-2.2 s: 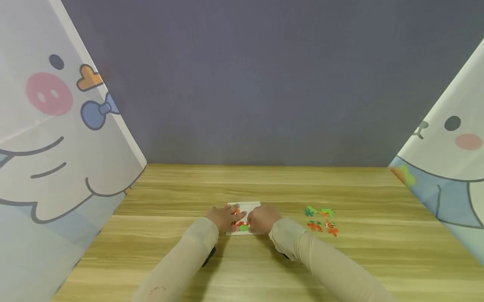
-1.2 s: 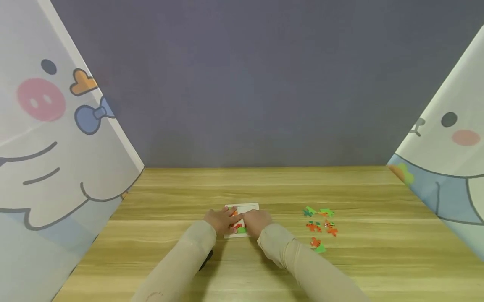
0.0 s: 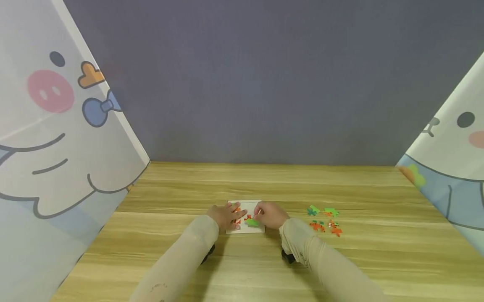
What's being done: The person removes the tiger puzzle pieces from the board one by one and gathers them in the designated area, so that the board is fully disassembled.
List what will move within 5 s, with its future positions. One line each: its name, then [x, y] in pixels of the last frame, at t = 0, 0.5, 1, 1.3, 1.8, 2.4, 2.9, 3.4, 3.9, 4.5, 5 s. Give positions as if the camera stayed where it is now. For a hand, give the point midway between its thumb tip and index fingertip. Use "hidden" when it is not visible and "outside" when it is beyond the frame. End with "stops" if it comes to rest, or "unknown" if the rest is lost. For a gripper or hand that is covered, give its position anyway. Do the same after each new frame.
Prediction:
green and orange puzzle piece: [252, 221] [279, 216] [312, 218] [326, 221] [344, 236] [342, 250] [340, 249] [344, 250] stops
white square puzzle board: [245, 216] [245, 216] [245, 216] [245, 216] [245, 216] [245, 216] [245, 216] [246, 216] [258, 220] stops
left hand: [242, 224] [244, 223] [234, 234] [232, 236] [227, 245] [225, 246] [232, 248] [235, 242] [248, 245] stops
right hand: [254, 222] [283, 218] [318, 220] [333, 224] [353, 238] [351, 252] [347, 252] [333, 229] [291, 223] [258, 216] [254, 217]

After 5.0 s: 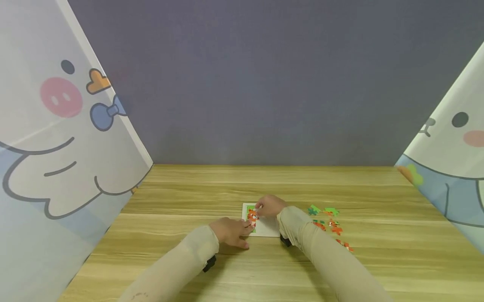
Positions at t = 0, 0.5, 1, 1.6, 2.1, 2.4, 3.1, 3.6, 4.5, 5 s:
green corner puzzle piece with tiger ear: [251, 208] [251, 208] [251, 208] [251, 207] [251, 206] [252, 205] [277, 203] [300, 203] [326, 207] [339, 209]
right hand: [256, 216] [254, 219] [255, 219] [254, 217] [251, 210] [254, 210] [279, 204] [303, 202] [332, 206] [346, 209]

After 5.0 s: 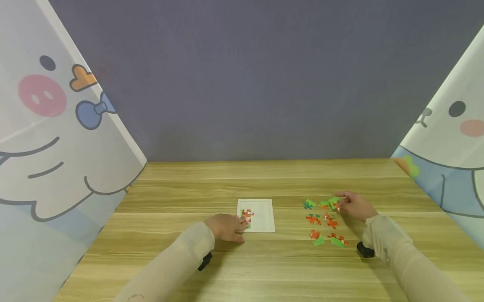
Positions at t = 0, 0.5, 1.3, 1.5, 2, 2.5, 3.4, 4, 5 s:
green corner puzzle piece with tiger ear: [334, 204] [343, 204] [345, 207] [346, 208] hidden hidden [345, 210] stops
left hand: [246, 239] [246, 239] [246, 240] [246, 240] [248, 235] [244, 218] stops
right hand: [342, 203] [352, 203] unknown

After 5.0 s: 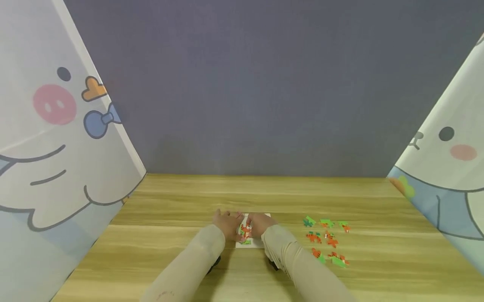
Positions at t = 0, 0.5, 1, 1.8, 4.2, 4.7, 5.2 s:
tiger face puzzle piece: [247, 229] [248, 228] [264, 225] [289, 227] hidden [351, 242] [351, 241]
right hand: [248, 237] [250, 231] [267, 226] [292, 229] unknown

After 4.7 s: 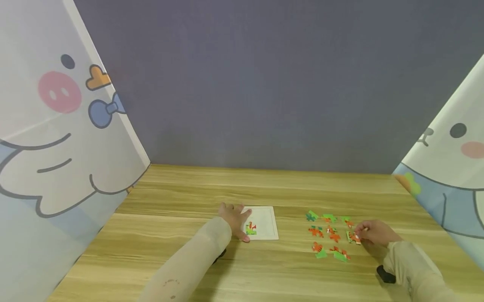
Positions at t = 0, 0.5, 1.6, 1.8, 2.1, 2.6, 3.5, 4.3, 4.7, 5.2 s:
green, orange and white corner puzzle piece: [251, 229] [251, 229] [251, 229] [251, 229] [251, 229] [250, 229] [250, 229] [251, 228] [260, 227] [271, 226]

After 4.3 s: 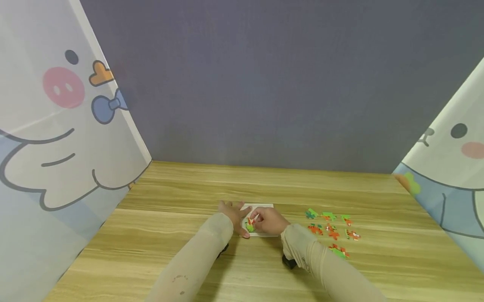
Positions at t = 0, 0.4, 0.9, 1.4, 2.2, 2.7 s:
green, orange and white corner puzzle piece: [251, 225] [260, 224] [271, 223] [280, 223] [290, 221] [301, 224]
right hand: [254, 229] [263, 227] [273, 226] [283, 226] [293, 225] [302, 227]

